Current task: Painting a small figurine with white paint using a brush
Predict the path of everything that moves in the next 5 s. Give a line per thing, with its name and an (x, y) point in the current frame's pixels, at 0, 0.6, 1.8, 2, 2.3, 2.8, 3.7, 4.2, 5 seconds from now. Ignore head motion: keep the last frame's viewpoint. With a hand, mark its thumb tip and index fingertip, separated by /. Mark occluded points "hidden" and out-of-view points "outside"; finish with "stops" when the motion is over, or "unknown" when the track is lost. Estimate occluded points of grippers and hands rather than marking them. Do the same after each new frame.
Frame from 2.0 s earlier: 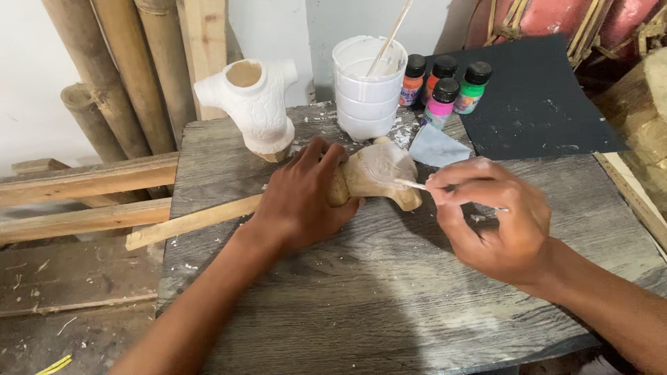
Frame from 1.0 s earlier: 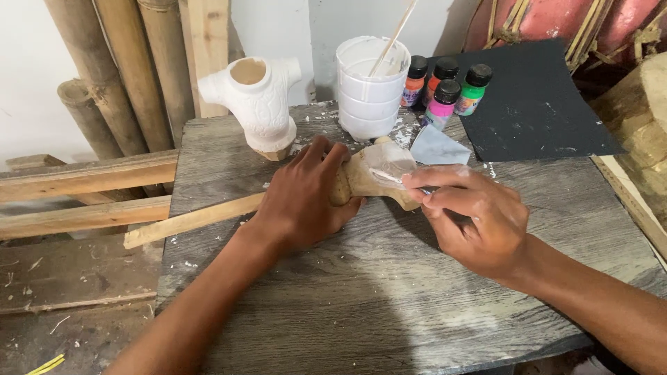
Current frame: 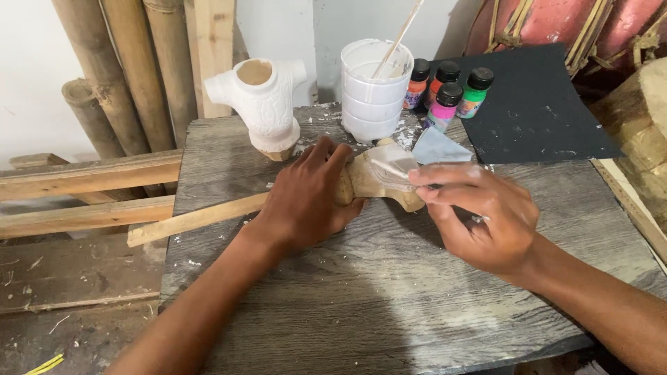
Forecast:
thin blue-handled paintbrush: (417, 181) (414, 194) (410, 182) (411, 178) (427, 178) (426, 173) (431, 173) (441, 174) (440, 180)
right hand: (425, 189)/(435, 196) (421, 197)/(434, 205) (420, 195)/(430, 197) (424, 186)/(429, 191) (434, 182)/(441, 184) (432, 176)/(437, 176) (435, 179)/(445, 175) (442, 179)/(452, 173) (438, 184)/(447, 175)

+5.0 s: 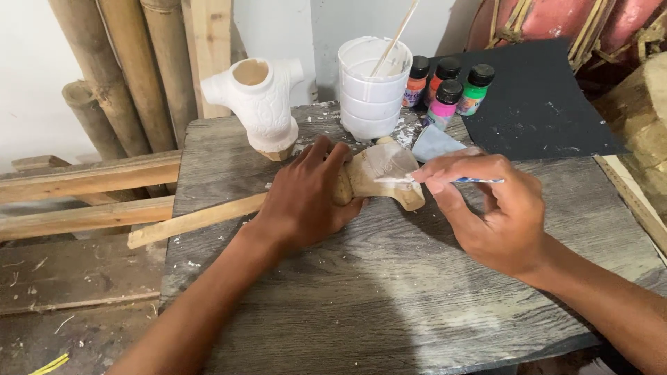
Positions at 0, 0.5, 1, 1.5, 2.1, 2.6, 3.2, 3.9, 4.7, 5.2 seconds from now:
thin blue-handled paintbrush: (438, 180) (438, 188) (440, 191) (445, 188) (442, 190) (443, 190) (448, 190) (453, 187) (473, 176) (476, 173)
right hand: (435, 184)/(445, 176) (438, 193)/(441, 185) (438, 199)/(435, 188) (445, 194)/(444, 185) (437, 197)/(444, 187) (445, 196)/(447, 190) (447, 195)/(446, 187) (449, 192)/(452, 181) (467, 177)/(473, 169) (466, 173)/(470, 163)

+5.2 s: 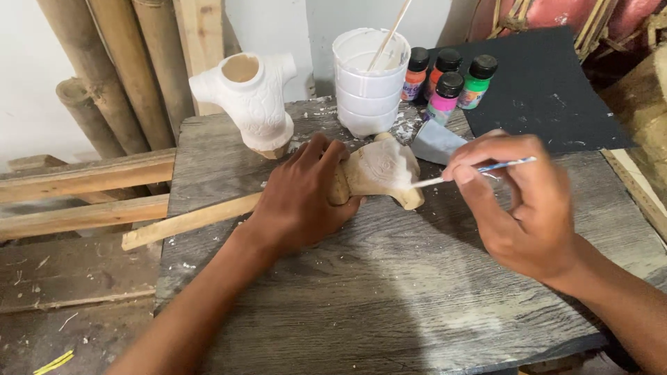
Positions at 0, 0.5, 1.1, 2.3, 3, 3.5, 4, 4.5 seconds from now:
thin blue-handled paintbrush: (473, 172) (474, 171) (476, 165) (482, 164) (477, 167) (474, 166) (482, 165) (487, 164)
right hand: (463, 172)/(467, 161) (468, 171)/(468, 163) (471, 163)/(469, 156) (475, 161)/(474, 155) (471, 166)/(467, 157) (467, 163)/(466, 157) (475, 163)/(481, 157) (482, 162)/(486, 158)

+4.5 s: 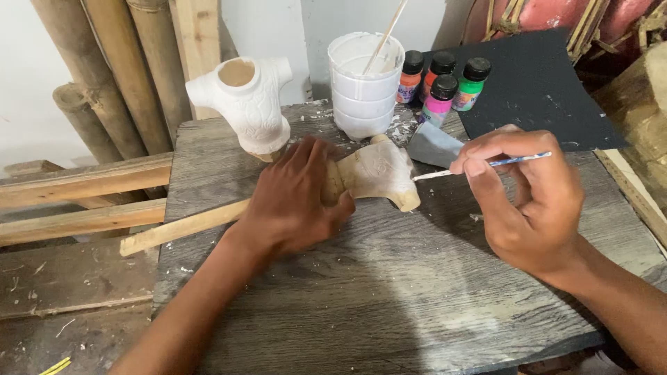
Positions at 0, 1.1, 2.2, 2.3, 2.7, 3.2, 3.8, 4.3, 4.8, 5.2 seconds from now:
wooden torso figurine on a stick: (370, 174) (377, 167) (381, 174) stops
thin blue-handled paintbrush: (482, 166) (527, 166) (345, 36) (344, 40) (366, 16) (416, 11) (519, 111) (502, 148) (527, 171) (479, 190)
left hand: (350, 197)/(335, 159) (351, 199)/(342, 159) (347, 206)/(341, 175) (350, 207)/(340, 175) (347, 202)/(340, 174) (351, 205)/(344, 173) (355, 202)/(345, 173) (363, 202)/(346, 173) (357, 202)/(347, 171) (356, 204)/(347, 172)
right hand: (476, 163)/(480, 159) (523, 163)/(560, 161) (352, 60)/(342, 61) (357, 57)/(348, 66) (367, 11)/(367, 17) outside (532, 95)/(559, 73) (489, 144)/(521, 113) (516, 164)/(559, 163) (465, 187)/(494, 180)

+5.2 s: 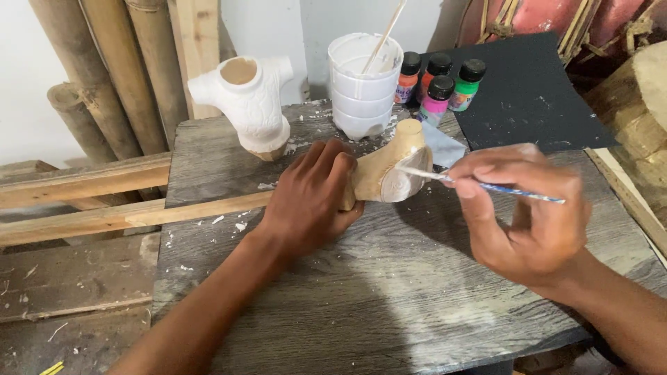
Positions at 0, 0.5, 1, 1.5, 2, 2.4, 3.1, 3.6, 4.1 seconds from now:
thin blue-handled paintbrush: (479, 185) (518, 162) (474, 176) (452, 207) (442, 217) (438, 223) (452, 206) (442, 225) (452, 206)
right hand: (466, 183)/(494, 176) (507, 159)/(541, 150) (467, 179)/(492, 168) (440, 208)/(458, 193) (444, 225)/(458, 218) (437, 229)/(451, 222) (446, 205)/(469, 205) (428, 229)/(446, 219) (438, 204)/(461, 203)

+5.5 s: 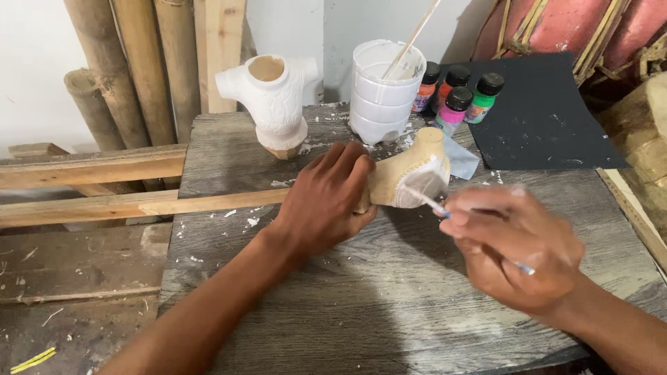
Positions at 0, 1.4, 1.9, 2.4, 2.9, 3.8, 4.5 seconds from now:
thin blue-handled paintbrush: (461, 225) (525, 170) (526, 176) (528, 182) (534, 169) (524, 179) (515, 183)
right hand: (451, 218)/(456, 218) (511, 160)/(536, 160) (507, 170)/(532, 168) (517, 175)/(536, 176) (521, 161)/(539, 162) (508, 172)/(523, 171) (507, 179)/(518, 179)

